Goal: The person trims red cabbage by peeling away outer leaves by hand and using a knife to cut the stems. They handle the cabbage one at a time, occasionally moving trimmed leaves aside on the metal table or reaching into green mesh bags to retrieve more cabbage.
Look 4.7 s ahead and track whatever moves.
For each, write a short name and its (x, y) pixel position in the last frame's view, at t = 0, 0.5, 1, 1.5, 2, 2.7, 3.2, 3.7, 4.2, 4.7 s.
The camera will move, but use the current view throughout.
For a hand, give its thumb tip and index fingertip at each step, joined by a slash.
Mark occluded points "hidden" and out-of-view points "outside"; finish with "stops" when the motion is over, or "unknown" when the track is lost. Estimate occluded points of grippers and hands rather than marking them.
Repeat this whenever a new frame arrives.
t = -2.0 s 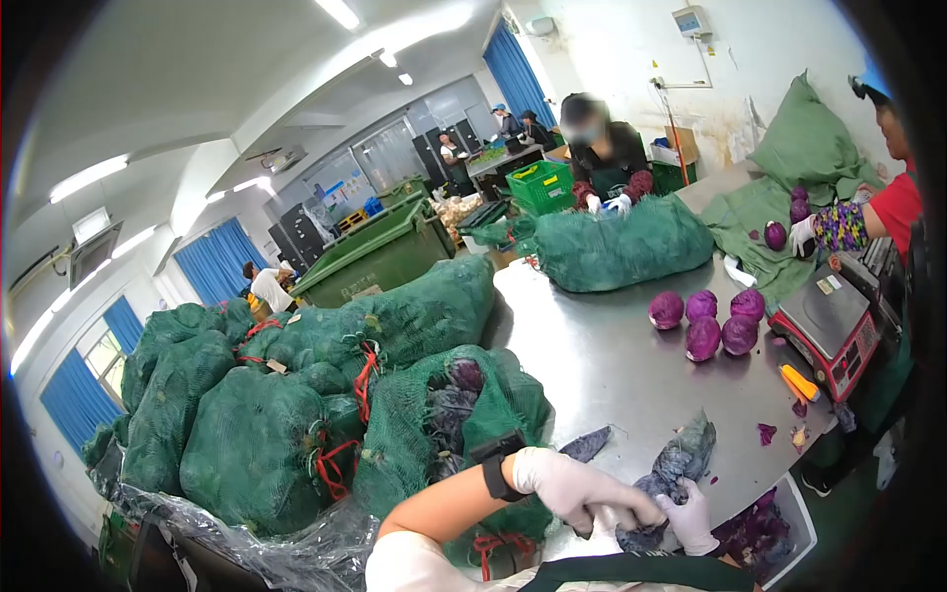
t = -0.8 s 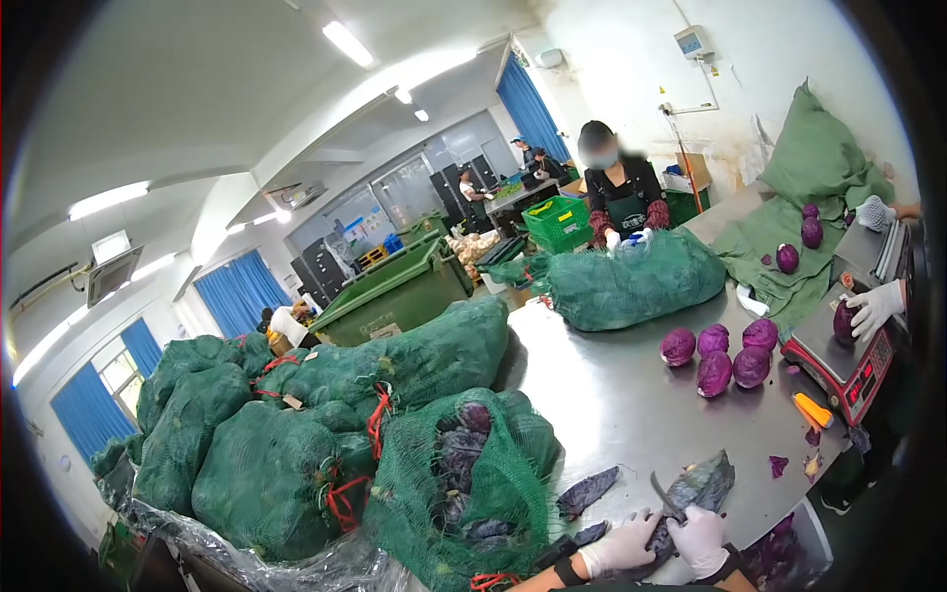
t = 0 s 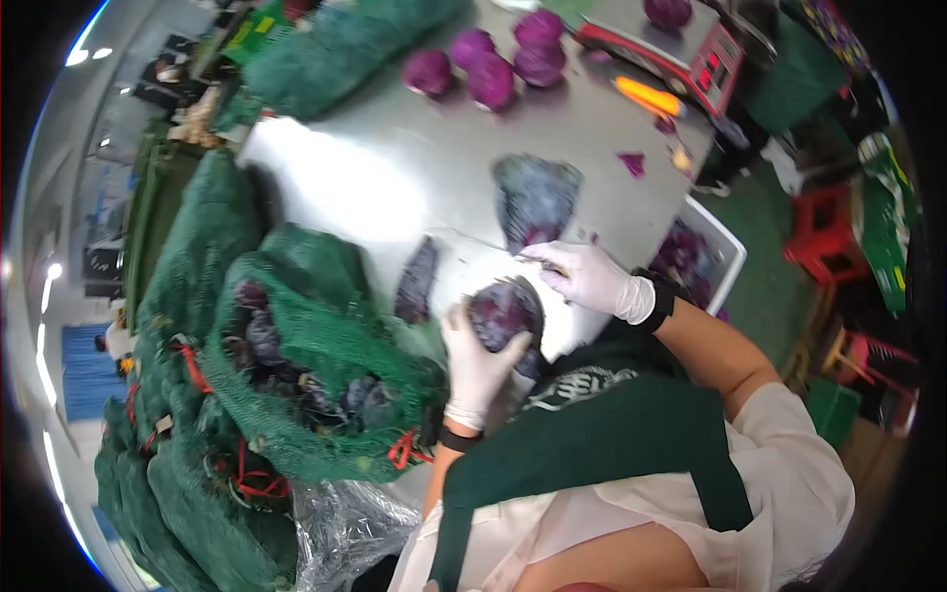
red cabbage: (505, 315) (509, 319) (499, 339) (526, 302) (529, 298) (517, 332) (512, 319) (525, 323) (507, 335) (530, 325)
curved knife: (506, 252) (523, 297) (505, 296) (528, 252) (523, 270) (506, 294) (493, 312) (500, 314) (507, 317) (514, 319)
left hand: (524, 339)/(466, 296) (528, 344)/(473, 297) (522, 361)/(462, 320) (552, 323)/(501, 276) (547, 326)/(500, 269) (536, 359)/(493, 308) (535, 339)/(481, 299) (543, 345)/(499, 305) (531, 357)/(483, 312) (530, 356)/(511, 294)
right hand: (545, 272)/(534, 256) (561, 310)/(558, 303) (533, 315)/(521, 307) (551, 281)/(555, 259) (563, 291)/(540, 262) (576, 225)/(565, 196) (547, 330)/(522, 284) (556, 259)/(542, 239) (516, 325)/(507, 289) (535, 317)/(539, 299)

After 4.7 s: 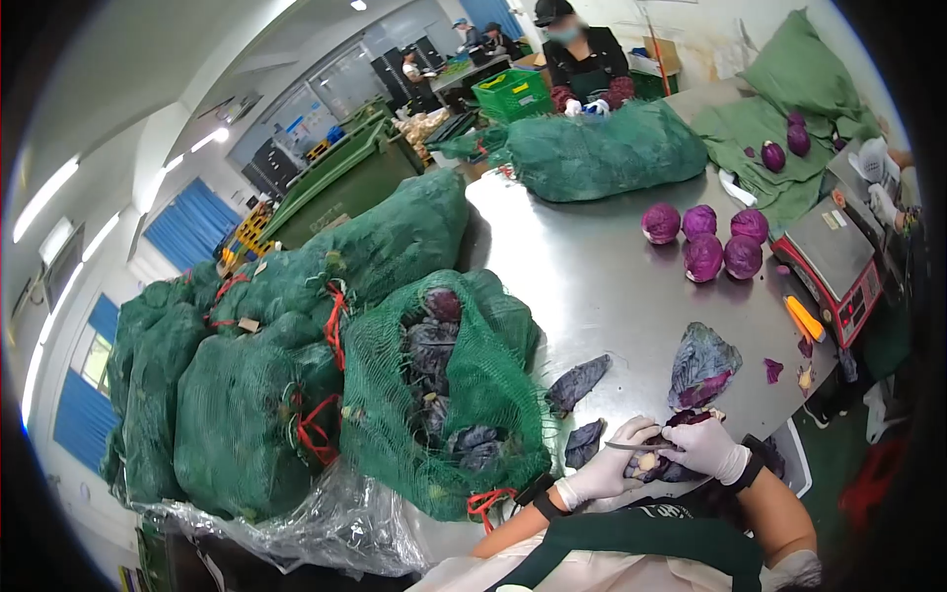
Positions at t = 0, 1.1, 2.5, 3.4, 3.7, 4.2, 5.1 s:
red cabbage: (656, 456) (647, 438) (611, 450) (640, 448) (633, 431) (654, 445) (670, 457)
curved knife: (645, 447) (649, 424) hidden (717, 382) (698, 395) (665, 414) (684, 419)
bunch of purple cabbage leaves: hidden hidden (682, 425) (702, 411) stops
left hand: (640, 480)/(660, 425) (640, 463)/(644, 408) (619, 475)/(602, 423) (639, 469)/(629, 411) (607, 420)/(631, 414) (656, 469)/(646, 414) (669, 493)/(679, 438)
right hand: (661, 452)/(671, 440) (669, 424)/(673, 419) (689, 398)/(698, 382) (711, 421)/(714, 426) (736, 406)/(741, 400) (665, 442)/(677, 429) (690, 453)/(698, 445)

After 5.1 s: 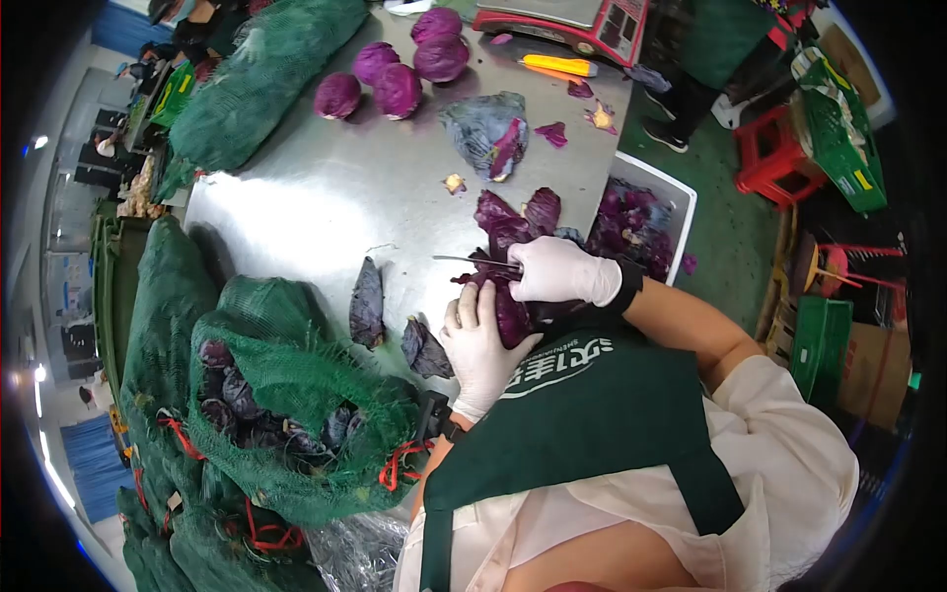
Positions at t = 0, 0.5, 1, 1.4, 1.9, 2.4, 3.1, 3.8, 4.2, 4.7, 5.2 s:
red cabbage: (499, 306) (461, 322) (460, 313) (442, 301) (445, 294) (415, 327) (438, 303) (465, 295) (419, 334) (435, 316) (458, 307)
curved knife: (479, 260) (496, 210) (481, 211) (443, 296) (462, 236) (478, 184) (431, 295) (447, 222) (496, 164) (419, 304) (490, 282)
bunch of purple cabbage leaves: (515, 219) (515, 219) (499, 220) (521, 221) (521, 221) (469, 216) (489, 211) (489, 211) (462, 236) (467, 225) (467, 225)
left hand: (534, 335)/(487, 286) (492, 337)/(433, 302) (488, 330)/(427, 296) (473, 312)/(407, 292) (477, 307)/(413, 284) (428, 342)/(382, 323) (465, 319)/(404, 288) (483, 313)/(429, 283) (444, 363)/(375, 332) (468, 336)/(407, 304) (457, 328)/(424, 302)
right hand: (516, 287)/(521, 270) (524, 246)/(526, 243) (511, 237)/(514, 219) (484, 301)/(449, 267) (479, 277)/(446, 250) (502, 204)/(484, 173) (476, 300)/(442, 264) (471, 241)/(462, 231) (501, 211)/(489, 197) (461, 319)/(448, 289) (508, 299)/(514, 281)

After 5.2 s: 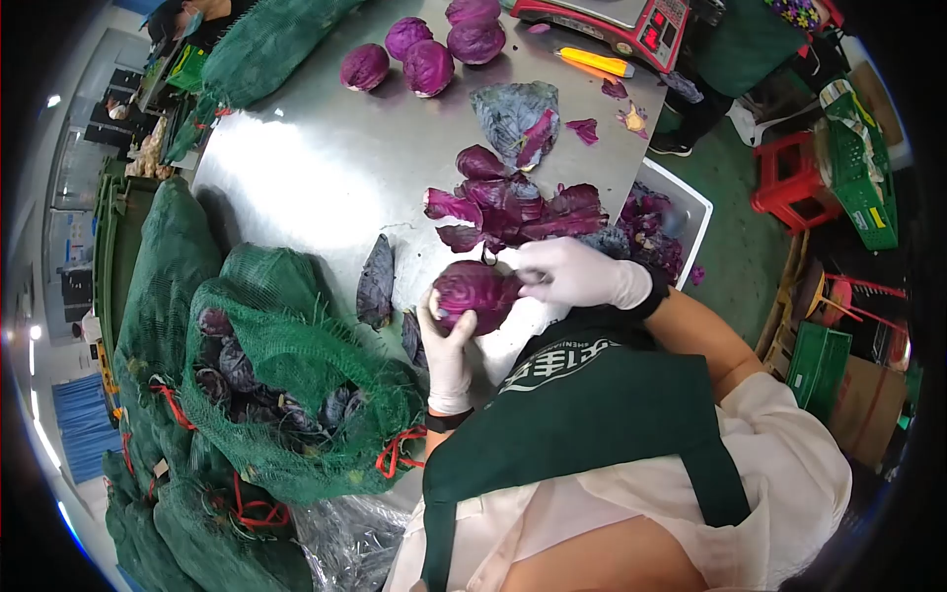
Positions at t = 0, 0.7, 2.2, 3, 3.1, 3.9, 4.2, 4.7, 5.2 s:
red cabbage: (473, 296) (457, 323) (400, 275) (421, 268) (418, 270) (415, 274) (437, 273) (495, 269) (449, 257)
curved knife: (512, 274) (454, 259) (436, 306) (415, 247) (411, 253) (489, 198) (456, 260) (478, 242) (480, 210)
left hand: (472, 318)/(438, 287) (424, 360)/(423, 286) (346, 316)/(383, 263) (365, 292)/(408, 246) (365, 293)/(409, 247) (365, 308)/(401, 259) (480, 307)/(390, 270) (499, 314)/(435, 263) (395, 287)/(417, 257)
right hand: (528, 293)/(537, 275) (477, 301)/(476, 274) (463, 313)/(458, 292) (473, 274)/(454, 241) (468, 276)/(457, 250) (511, 267)/(489, 228) (484, 299)/(462, 242) (496, 287)/(488, 246) (490, 257)/(477, 221)

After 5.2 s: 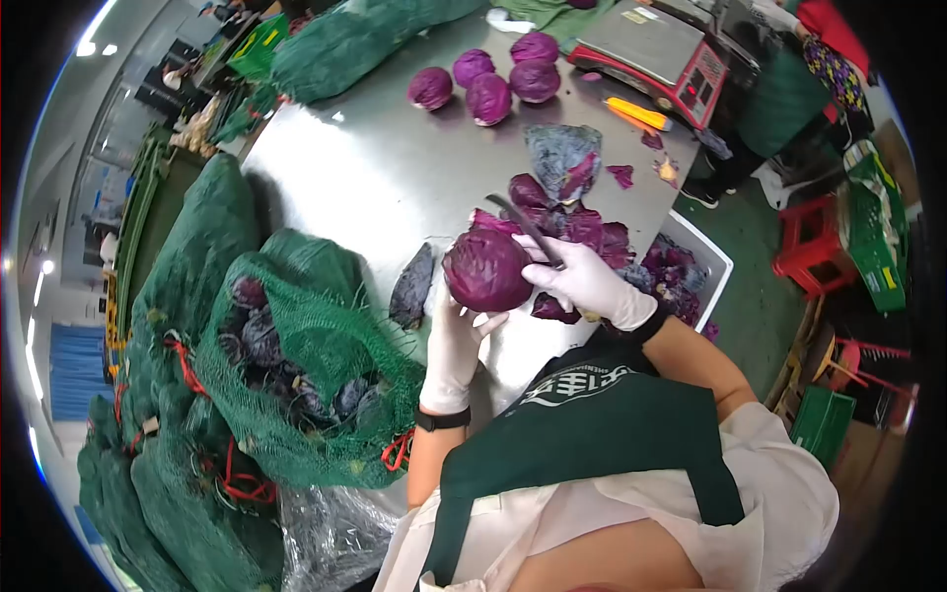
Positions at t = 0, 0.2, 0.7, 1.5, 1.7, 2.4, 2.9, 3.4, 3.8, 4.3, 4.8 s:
red cabbage: (488, 269) (500, 265) (481, 282) (480, 254) (481, 231) (504, 133) (504, 133) (504, 133) (502, 101) (585, 98) (585, 98)
curved knife: (527, 226) (545, 216) (547, 223) (593, 192) (601, 171) (577, 183) (696, 184) (474, 162) (490, 109) (582, 194) (596, 226)
large grey-green cabbage leaf: (564, 158) (564, 158) (564, 158) (564, 158) (564, 158) (585, 197) hidden hidden hidden hidden hidden
dark purple-grey cabbage leaf: (623, 285) (623, 285) (623, 285) (623, 285) (623, 285) (653, 286) hidden hidden hidden hidden hidden
bunch of purple cabbage leaves: (562, 226) (562, 226) (562, 226) (562, 226) (562, 226) (605, 266) hidden hidden hidden hidden hidden
left hand: (441, 282)/(462, 262) (463, 292)/(460, 266) (434, 289)/(478, 260) (517, 271)/(434, 224) (508, 231)/(440, 201) (603, 306)/(580, 233) (608, 306)/(602, 259) (294, 407)/(283, 394) (263, 287)/(229, 291) (267, 289)/(236, 286) (279, 279)/(233, 270)
right hand: (531, 268)/(522, 237) (538, 252)/(535, 263) (544, 265)/(541, 276) (600, 234)/(595, 218) (612, 204)/(601, 182) (606, 212)/(585, 192) (709, 213)/(702, 206) (509, 170)/(480, 158) (526, 127)/(494, 117) (601, 223)/(582, 209) (622, 256)/(597, 240)

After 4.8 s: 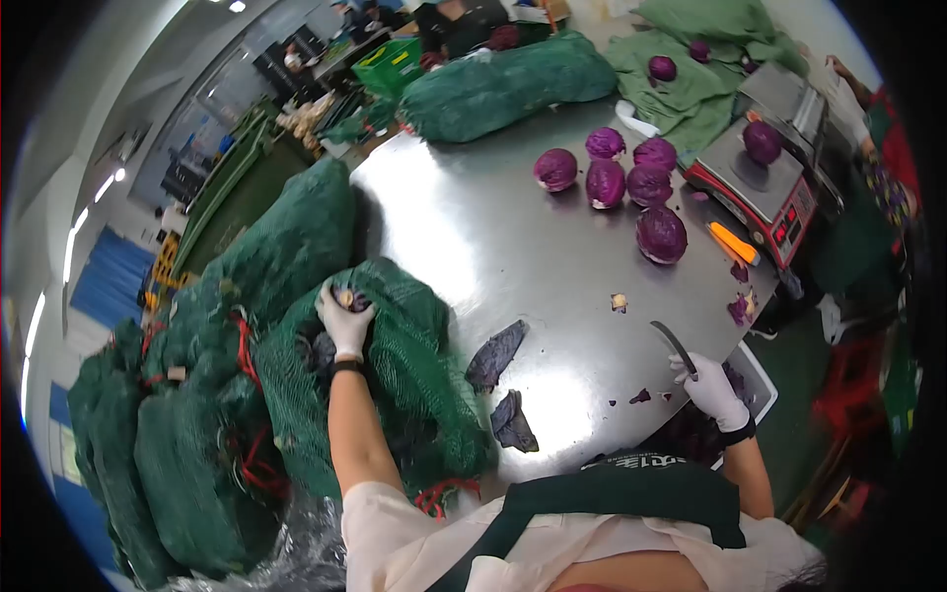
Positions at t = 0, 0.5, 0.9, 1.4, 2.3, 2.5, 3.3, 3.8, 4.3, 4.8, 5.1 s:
red cabbage: (349, 300) (344, 355) (578, 411) (602, 395) (567, 423) (559, 420) (573, 407) (561, 434) (550, 443) (564, 431) (572, 435)
curved knife: (676, 346) (645, 337) (599, 380) (607, 390) (642, 345) (627, 351) (560, 378) (535, 396) (544, 409) (553, 422) hidden
curled grey-purple cabbage leaf: hidden hidden hidden hidden (604, 348) (611, 308) stops
left hand: (371, 305)/(328, 280) (374, 377)/(310, 350) (568, 435)/(563, 378) (601, 414)/(588, 362) (555, 452)/(549, 398) (559, 448)/(537, 395) (591, 428)/(557, 384) (575, 454)/(540, 412) (560, 469)/(524, 421) (574, 455)/(539, 410) (575, 460)/(551, 414)
right hand: (690, 379)/(673, 360) (663, 368)/(653, 352) (628, 410)/(624, 390) (633, 416)/(635, 409) (644, 388)/(642, 366) (632, 400)/(627, 378) (592, 393)/(583, 378) (565, 420)/(570, 404) (638, 358)/(639, 343) (587, 434)/(574, 401) (608, 382)/(602, 375)

